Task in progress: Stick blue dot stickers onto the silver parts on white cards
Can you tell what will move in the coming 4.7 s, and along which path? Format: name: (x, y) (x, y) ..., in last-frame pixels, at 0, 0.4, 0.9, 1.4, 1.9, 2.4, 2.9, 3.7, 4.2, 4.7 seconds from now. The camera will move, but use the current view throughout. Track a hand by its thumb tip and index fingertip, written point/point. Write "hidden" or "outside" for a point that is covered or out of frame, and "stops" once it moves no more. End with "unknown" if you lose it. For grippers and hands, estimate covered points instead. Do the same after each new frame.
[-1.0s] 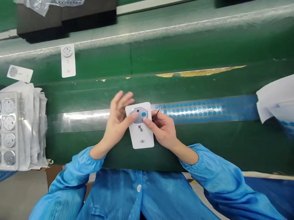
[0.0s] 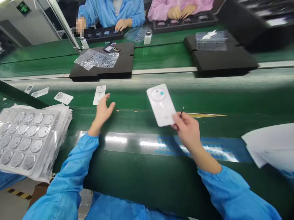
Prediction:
white card with silver disc: (162, 105) (180, 94) stops
white card with silver disc: (99, 95) (106, 93) (109, 94) (112, 92) (139, 145) (143, 160) (142, 157) stops
black tweezers: (182, 112) (196, 107) (174, 141) (171, 143) (173, 143) (160, 138) (159, 139) (159, 139) stops
left hand: (115, 105)/(110, 97) (113, 99)/(99, 93) (114, 100)/(102, 95) (114, 97)/(107, 93) (133, 153)/(130, 146) (140, 156)/(145, 144) (139, 155)/(146, 144) stops
right hand: (171, 115)/(170, 121) (191, 108)/(187, 109) (167, 141)/(164, 143) (165, 145)/(161, 147) (165, 144)/(163, 148) (153, 139)/(153, 144) (151, 141)/(152, 144) (150, 141)/(151, 145) stops

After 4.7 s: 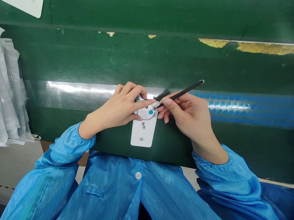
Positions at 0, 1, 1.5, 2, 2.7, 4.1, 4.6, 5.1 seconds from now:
white card with silver disc: (144, 124) (145, 124) (159, 122) (161, 125) (146, 119) hidden hidden hidden
white card with silver disc: (27, 6) (27, 6) (27, 6) (27, 6) (27, 6) outside (151, 120) (147, 120)
black tweezers: (178, 95) (217, 115) (176, 104) (177, 105) (167, 113) (264, 49) (225, 71) (234, 78)
left hand: (138, 115)/(155, 103) (137, 116)/(144, 104) (159, 122)/(152, 101) (157, 124)/(158, 103) (163, 107)/(153, 87) outside (145, 110)/(159, 91) (141, 118)/(148, 96)
right hand: (161, 98)/(162, 104) (185, 112)/(178, 112) (157, 113)/(156, 115) (158, 111)/(161, 119) (151, 119)/(148, 113) (249, 52)/(224, 59) (206, 76)/(195, 82) (206, 82)/(195, 90)

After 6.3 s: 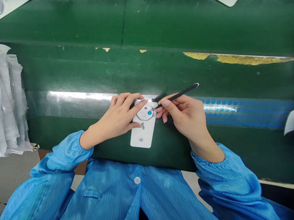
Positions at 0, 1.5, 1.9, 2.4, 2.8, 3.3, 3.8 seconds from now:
white card with silver disc: (143, 124) (160, 129) (153, 128) (143, 127) (127, 115) outside outside
black tweezers: (176, 97) (173, 110) (172, 109) (160, 116) (157, 121) outside (232, 47)
left hand: (139, 123)/(147, 103) (155, 126)/(150, 106) (155, 125)/(150, 104) (153, 111)/(149, 111) (129, 94)/(130, 92) (71, 33)/(68, 25) unknown
right hand: (161, 100)/(160, 104) (155, 114)/(164, 121) (155, 117)/(157, 120) (146, 124)/(145, 119) (143, 132)/(145, 129) (211, 19)/(191, 47) (220, 55)/(203, 59)

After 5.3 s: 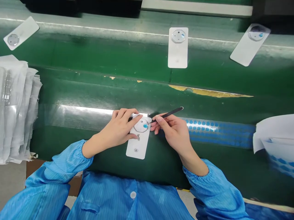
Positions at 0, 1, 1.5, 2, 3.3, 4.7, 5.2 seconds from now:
white card with silver disc: (139, 137) (139, 135) (140, 137) (144, 130) (136, 133) (168, 11) (168, 11)
white card with silver disc: (21, 33) (21, 33) (21, 33) (21, 33) (21, 33) (52, 39) (54, 31)
black tweezers: (165, 115) (166, 116) (191, 130) (160, 129) (150, 132) (181, 71) (215, 107)
left hand: (135, 135)/(141, 118) (135, 135)/(143, 117) (135, 132)/(141, 118) (148, 124)/(141, 112) (144, 119)/(140, 114) (58, 55)/(40, 43) (49, 25)/(29, 28)
right hand: (155, 116)/(153, 121) (154, 117)/(152, 120) (172, 127)/(166, 126) (148, 132)/(147, 132) (141, 135)/(144, 139) (175, 72)/(168, 76) (205, 106)/(191, 105)

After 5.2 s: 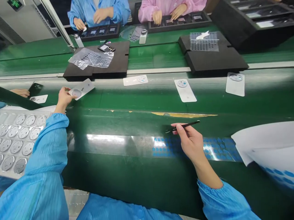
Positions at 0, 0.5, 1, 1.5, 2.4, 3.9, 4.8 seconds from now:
white card with silver disc: (82, 89) (130, 152) (131, 155) (129, 154) (129, 151) (130, 152) (126, 148)
black tweezers: (184, 126) (167, 140) (169, 139) (151, 139) (151, 138) (168, 147) (149, 136)
left hand: (81, 88)/(71, 90) (134, 143)/(138, 141) (134, 146)/(140, 142) (134, 158)/(137, 143) (134, 157)/(137, 143) (136, 155)/(140, 143) (133, 153)/(139, 143)
right hand: (176, 126)/(171, 126) (161, 141)/(158, 144) (163, 140)/(161, 143) (143, 140)/(144, 144) (142, 140)/(144, 144) (158, 147)/(155, 147) (141, 137)/(144, 141)

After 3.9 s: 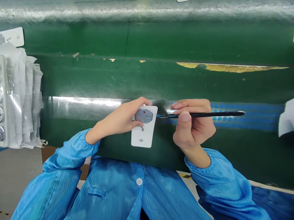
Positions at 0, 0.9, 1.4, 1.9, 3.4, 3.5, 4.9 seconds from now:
white card with silver disc: (144, 126) (139, 125) (139, 125) (139, 125) (142, 125) (142, 125) (148, 118)
black tweezers: (201, 115) (166, 99) (165, 99) (166, 99) (182, 97) (194, 95) (165, 109)
left hand: (141, 123)/(149, 109) (136, 120)/(147, 109) (136, 119)/(148, 108) (136, 121)/(148, 108) (138, 128)/(145, 113) (137, 126)/(144, 103) (155, 110)/(149, 100)
right hand: (184, 114)/(173, 114) (154, 100)/(154, 106) (152, 100)/(153, 107) (153, 100)/(154, 107) (171, 94)/(166, 103) (183, 94)/(174, 102) (151, 114)/(149, 112)

